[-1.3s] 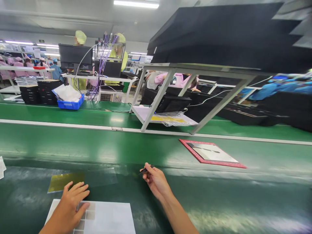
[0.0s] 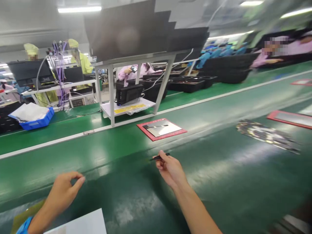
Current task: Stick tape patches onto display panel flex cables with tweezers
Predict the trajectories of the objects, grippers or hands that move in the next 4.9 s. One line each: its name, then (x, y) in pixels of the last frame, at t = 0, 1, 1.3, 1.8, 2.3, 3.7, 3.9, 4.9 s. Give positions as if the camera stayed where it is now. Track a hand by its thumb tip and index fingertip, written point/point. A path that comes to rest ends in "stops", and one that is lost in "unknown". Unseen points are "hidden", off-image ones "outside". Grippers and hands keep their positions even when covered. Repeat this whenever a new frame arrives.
black tweezers: (160, 157) (171, 154) (171, 154) (167, 153) (178, 151) (153, 210) stops
display panel on pink bubble wrap: (161, 128) (159, 129) (157, 131) (152, 131) hidden (140, 193) stops
yellow tape patch: (147, 162) (152, 158) (151, 157) (150, 157) (157, 149) (141, 229) stops
left hand: (83, 178)/(84, 183) (147, 129)/(142, 125) (145, 129)/(140, 127) (145, 127)/(141, 127) unknown
right hand: (158, 152)/(158, 158) (170, 145)/(166, 154) (169, 145)/(166, 154) (166, 144)/(163, 153) (183, 142)/(178, 151) (146, 202)/(155, 207) stops

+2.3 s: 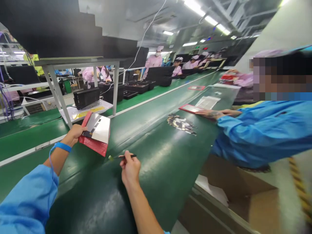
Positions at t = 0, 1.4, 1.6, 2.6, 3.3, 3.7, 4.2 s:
black tweezers: (125, 157) outside outside outside (101, 233) (101, 233) (104, 228)
yellow tape patch: (110, 157) outside outside outside outside outside outside
right hand: (127, 148)/(126, 156) (92, 230)/(103, 230) (91, 232)/(103, 231) (91, 231)/(103, 231) (92, 228)/(103, 229) (92, 227)/(104, 228) (95, 219)/(107, 223)

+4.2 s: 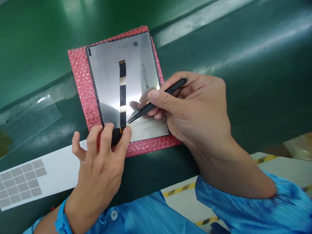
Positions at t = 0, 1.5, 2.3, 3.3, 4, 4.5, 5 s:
black tweezers: (157, 101) (53, 205) (40, 147) (96, 96) (151, 95) (138, 102) (139, 103)
gray tape patch: hidden hidden (49, 158) (94, 125) (134, 128) (125, 134) (125, 133)
left hand: (107, 151)/(127, 132) (69, 214)/(72, 222) (54, 168)/(44, 154) (42, 167)/(33, 159) (114, 142)/(112, 128) (115, 143)/(112, 128) (117, 143)/(113, 130)
right hand: (141, 90)/(160, 97) (39, 216)/(61, 194) (30, 152)/(45, 144) (74, 104)/(106, 96) (132, 99)/(150, 92) (120, 109)/(139, 100) (123, 111)/(137, 101)

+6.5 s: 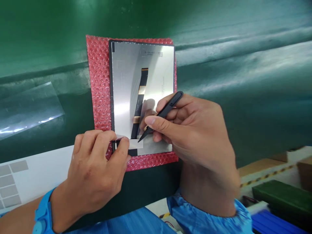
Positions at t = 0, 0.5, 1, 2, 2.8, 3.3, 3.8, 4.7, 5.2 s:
black tweezers: (160, 116) (161, 116) (170, 114) (162, 107) (154, 92) (121, 105) (69, 125) outside outside
display panel on pink bubble wrap: (141, 99) (141, 99) (141, 99) (141, 99) (130, 101) hidden outside outside outside
left hand: (121, 152)/(126, 141) (124, 154)/(129, 143) (127, 157)/(129, 142) (115, 163)/(119, 142) (121, 102)/(105, 101) unknown
right hand: (140, 120)/(158, 114) (138, 121)/(157, 115) (148, 115)/(165, 111) (149, 108)/(162, 105) (137, 88)/(150, 90) unknown

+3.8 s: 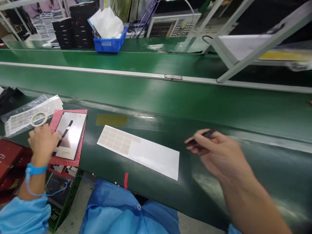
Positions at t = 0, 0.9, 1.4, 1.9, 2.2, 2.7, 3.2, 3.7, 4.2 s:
black tweezers: (200, 138) (142, 113) (140, 113) (169, 113) (281, 130) outside outside outside outside
display panel on pink bubble wrap: outside outside outside outside outside outside (297, 94) outside (228, 138)
yellow tape patch: hidden hidden (130, 121) (152, 124) (236, 133) (310, 131) outside outside outside
left hand: (64, 127)/(63, 125) (125, 126)/(126, 121) (125, 126)/(127, 122) (122, 123)/(124, 118) (132, 114)/(132, 112) (293, 76)/(278, 75) (299, 78)/(280, 74) outside (258, 139)/(231, 138)
right hand: (187, 136)/(195, 137) (135, 113)/(141, 113) (132, 112)/(139, 113) (161, 109)/(167, 113) (275, 119)/(266, 129) outside outside outside outside

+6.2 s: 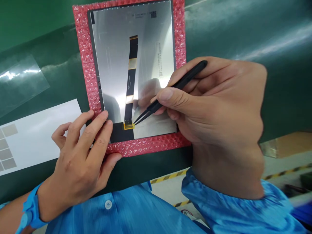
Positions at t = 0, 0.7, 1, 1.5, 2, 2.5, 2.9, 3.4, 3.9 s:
black tweezers: (170, 92) (171, 92) (172, 91) (171, 91) (179, 86) (179, 87) (176, 86) (166, 90) outside
left hand: (112, 150)/(114, 125) (113, 149)/(116, 128) (112, 149)/(118, 130) (113, 150)/(126, 130) (115, 150)/(133, 127) (115, 150)/(130, 126) (115, 152)/(117, 127) (136, 174)/(124, 139) outside/(3, 163)
right hand: (148, 88)/(168, 92) (146, 85)/(169, 89) (146, 85)/(170, 88) (140, 94)/(170, 88) (152, 80)/(174, 87) (153, 77)/(178, 86) (156, 77)/(178, 83) (144, 81)/(167, 85) outside

